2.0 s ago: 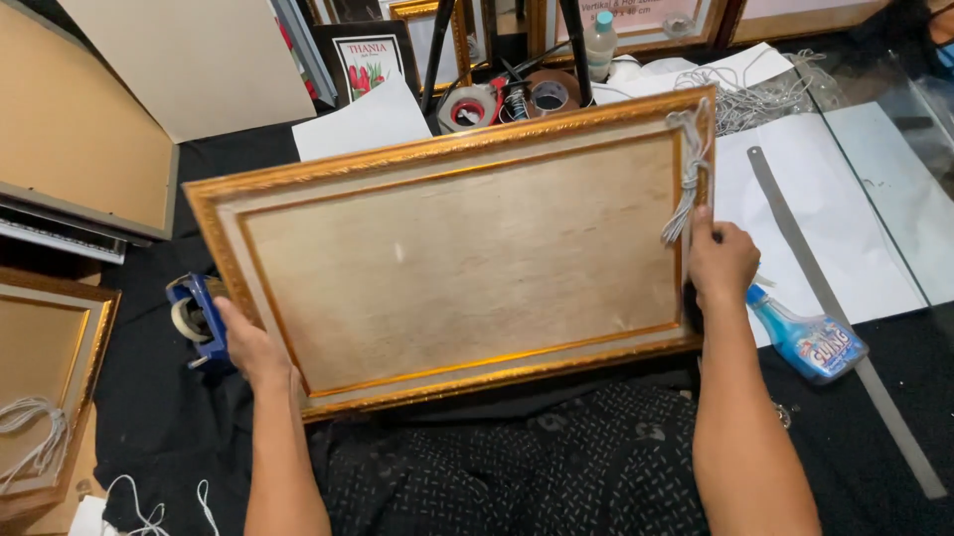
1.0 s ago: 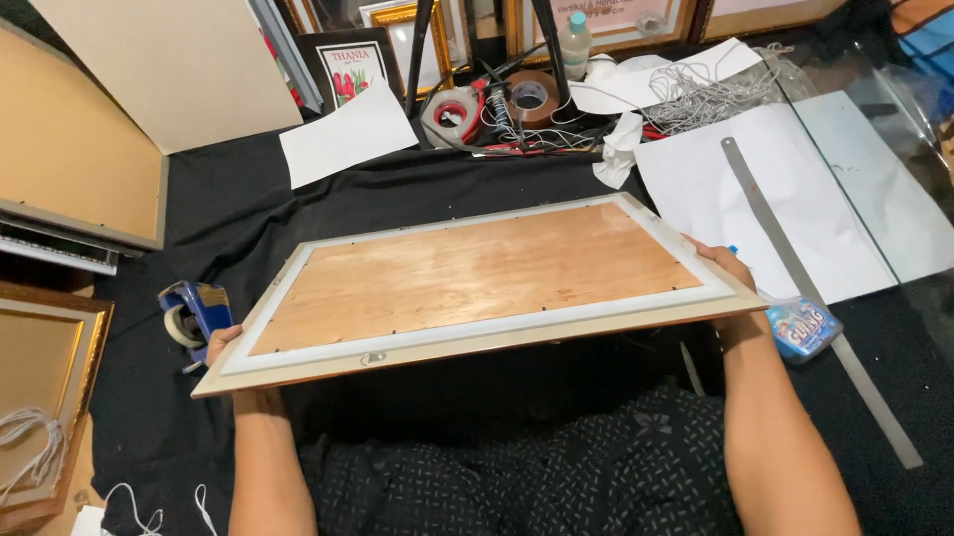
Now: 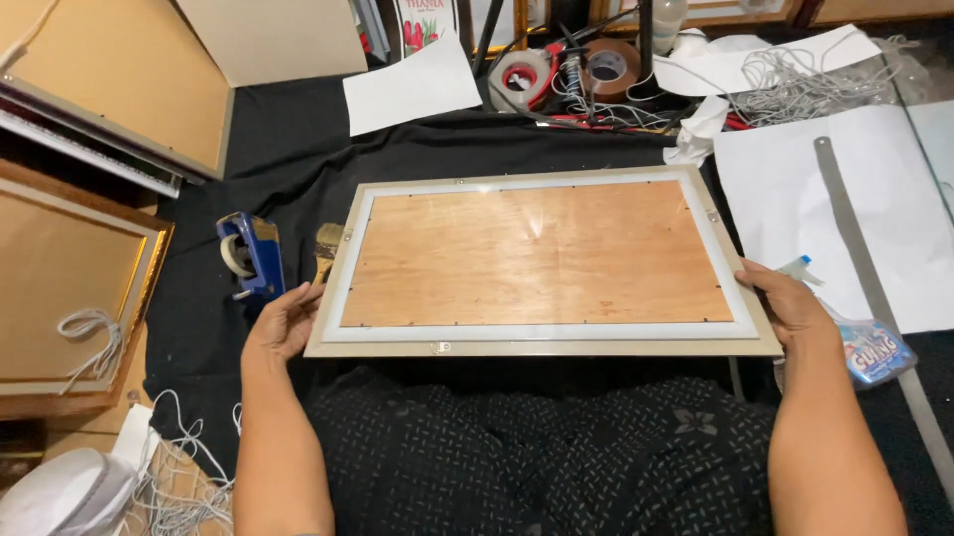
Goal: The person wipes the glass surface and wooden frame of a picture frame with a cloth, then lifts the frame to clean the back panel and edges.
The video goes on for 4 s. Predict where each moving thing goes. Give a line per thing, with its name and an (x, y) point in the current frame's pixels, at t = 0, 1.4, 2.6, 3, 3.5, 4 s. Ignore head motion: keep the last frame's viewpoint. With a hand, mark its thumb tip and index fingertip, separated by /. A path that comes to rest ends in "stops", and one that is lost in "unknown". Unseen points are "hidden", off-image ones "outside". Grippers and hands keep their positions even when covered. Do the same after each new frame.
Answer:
dark blue checked cloth: hidden (706, 263) (543, 288) (546, 335) (524, 399) (519, 379)
left hand: (308, 284)/(329, 288) (504, 280)/(480, 240) (548, 302)/(545, 289) (488, 333)/(487, 325) (453, 377)/(456, 365) (421, 353)/(419, 327)
right hand: (736, 275)/(715, 263) (738, 244)/(729, 216) (543, 304)/(546, 291) (593, 298)/(594, 297) (627, 322)/(621, 323) (630, 292)/(639, 284)

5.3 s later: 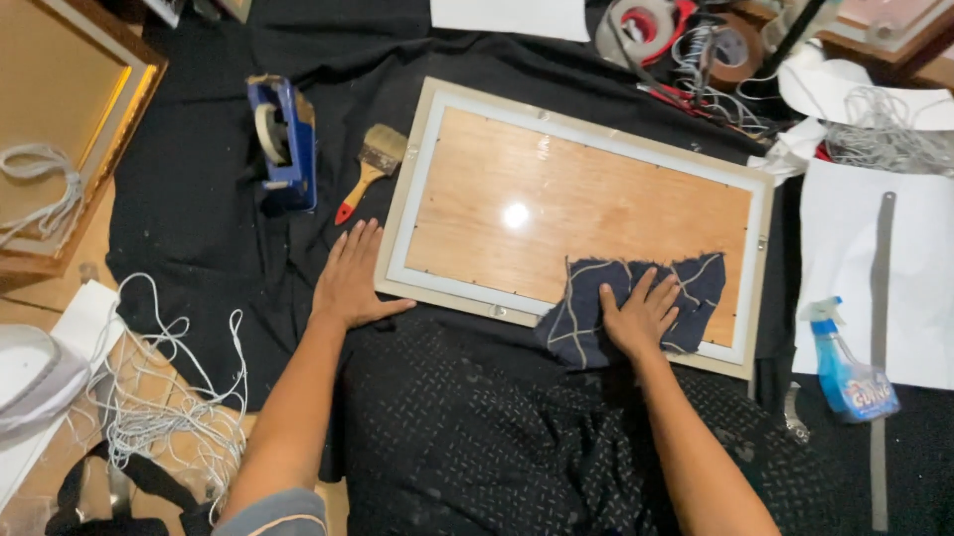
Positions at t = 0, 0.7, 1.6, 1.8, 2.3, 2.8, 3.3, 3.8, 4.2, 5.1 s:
dark blue checked cloth: (629, 308) (434, 232) (576, 262) (470, 236) (532, 255) (702, 280) (467, 205) (569, 222) (707, 247) (480, 166)
left hand: (418, 302)/(382, 228) (397, 293)/(384, 222) (417, 295)/(385, 218) stops
right hand: (610, 281)/(652, 272) (397, 289)/(399, 244) (531, 267)/(569, 239) (424, 264)/(451, 222) (514, 279)/(526, 236) (675, 256)/(720, 262) (414, 217)/(448, 183) (556, 226)/(580, 186) (694, 228)/(736, 232) (470, 175)/(493, 137)

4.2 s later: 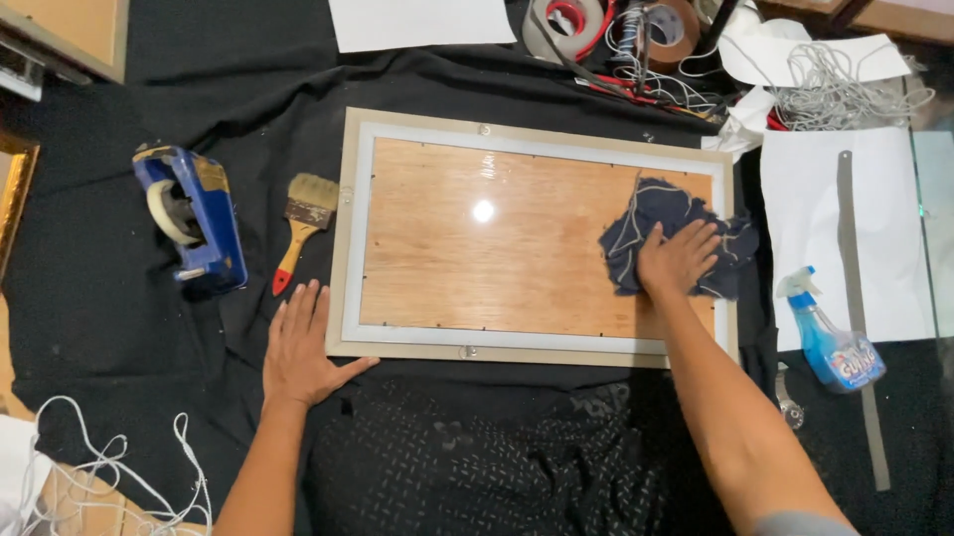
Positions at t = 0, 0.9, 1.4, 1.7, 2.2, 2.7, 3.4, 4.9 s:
dark blue checked cloth: (671, 243) (417, 212) (669, 198) (608, 187) (523, 177) (701, 220) (618, 296) (391, 240)
right hand: (653, 226)/(697, 222) (408, 224)/(424, 178) (670, 190)/(706, 170) (583, 180)/(610, 149) (517, 173)/(528, 134) (698, 228)/(723, 200) (588, 351)/(582, 306) (346, 280)/(343, 233)

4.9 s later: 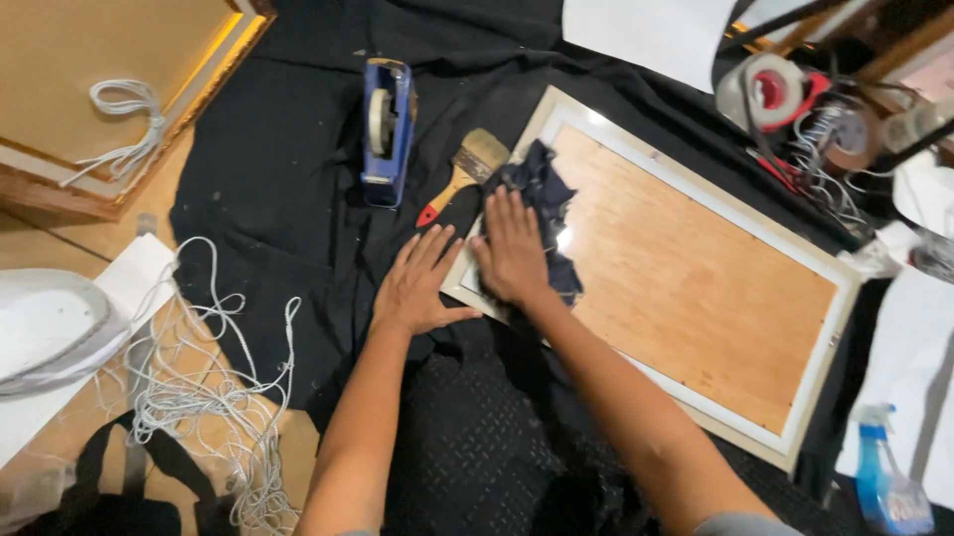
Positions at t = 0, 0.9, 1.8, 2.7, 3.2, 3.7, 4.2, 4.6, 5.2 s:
dark blue checked cloth: (531, 220) (741, 389) (549, 153) (495, 279) (556, 199) (566, 229) (585, 306) (623, 244) (632, 269)
left hand: (477, 318)/(461, 241) (476, 316)/(453, 241) (476, 308)/(453, 234) (452, 329)/(442, 260) (473, 324)/(477, 248) (473, 310)/(475, 251) (599, 244)/(580, 207) (603, 235)/(575, 195) (619, 239)/(579, 199)
right hand: (474, 239)/(491, 197) (725, 340)/(759, 358) (505, 139)/(539, 109) (463, 319)/(461, 284) (522, 189)/(551, 155) (522, 240)/(555, 205) (529, 329)/(544, 294) (592, 220)/(624, 193) (583, 277)/(614, 244)

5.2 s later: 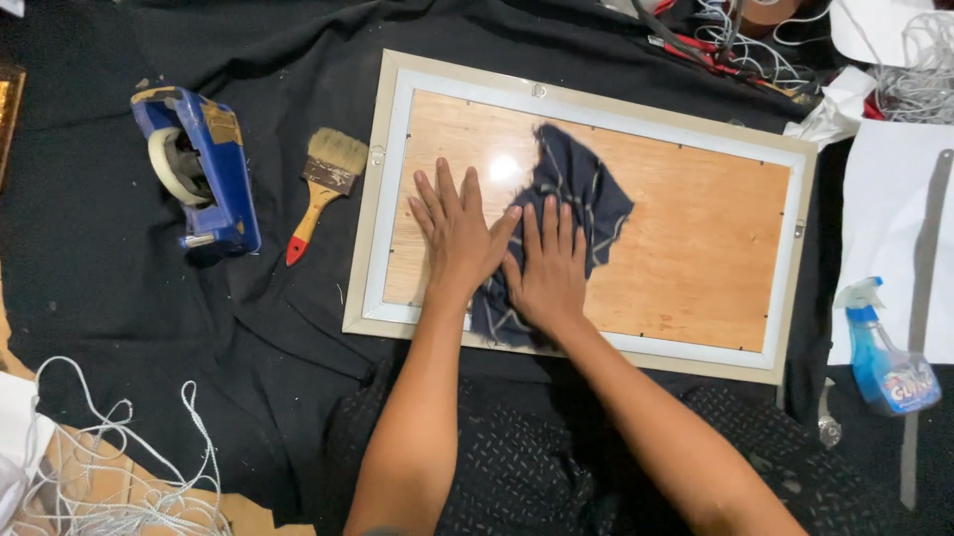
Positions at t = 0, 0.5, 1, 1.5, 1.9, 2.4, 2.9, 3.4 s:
dark blue checked cloth: (555, 231) (557, 303) (577, 147) (584, 268) (591, 299) (607, 151) (659, 300) (632, 280)
left hand: (521, 209)/(469, 173) (550, 234)/(497, 183) (546, 225)/(498, 173) (550, 224)/(501, 179) (547, 222)/(501, 179) (547, 219)/(502, 171) (673, 359)/(683, 288) (642, 319)/(646, 270)
right hand: (505, 255)/(528, 208) (520, 329)/(533, 287) (548, 117)/(573, 81) (542, 298)/(557, 252) (559, 310)/(573, 266) (585, 120)/(619, 87) (573, 342)/(595, 289) (648, 303)/(660, 278)

